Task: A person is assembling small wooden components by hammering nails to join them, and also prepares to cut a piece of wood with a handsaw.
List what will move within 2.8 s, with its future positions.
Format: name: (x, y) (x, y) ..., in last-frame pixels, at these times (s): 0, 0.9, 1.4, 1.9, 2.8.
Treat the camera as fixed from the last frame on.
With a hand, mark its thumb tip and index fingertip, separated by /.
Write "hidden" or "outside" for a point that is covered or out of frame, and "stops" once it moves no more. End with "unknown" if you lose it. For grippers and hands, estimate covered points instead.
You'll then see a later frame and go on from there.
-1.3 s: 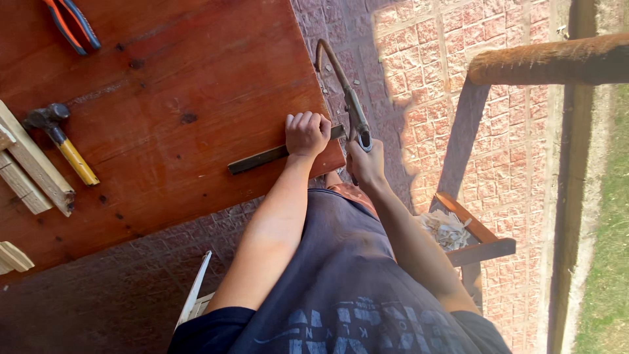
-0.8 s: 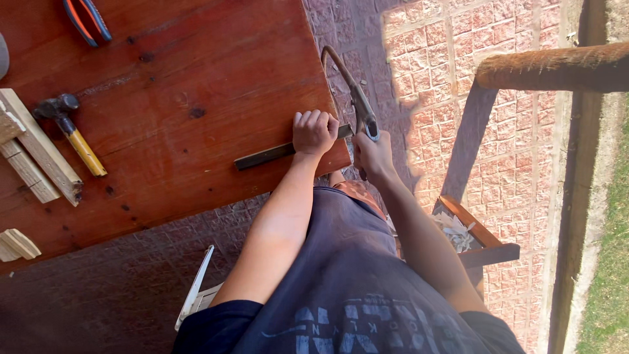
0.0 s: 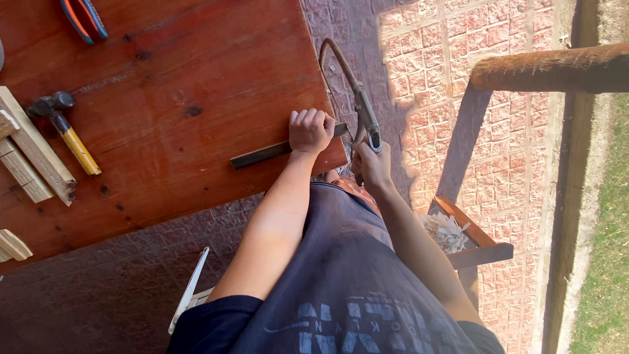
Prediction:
metal-framed hacksaw: (358, 98) (360, 123) (357, 117) (363, 126) (349, 91)
left hand: (324, 118)/(322, 126) (324, 115)/(320, 122) (335, 124)/(324, 125) (339, 131)/(332, 118) (337, 132)/(332, 119)
right hand: (353, 148)/(358, 163) (362, 181)/(360, 198) (366, 168)/(366, 179) (368, 187)/(371, 199) (354, 143)/(355, 155)

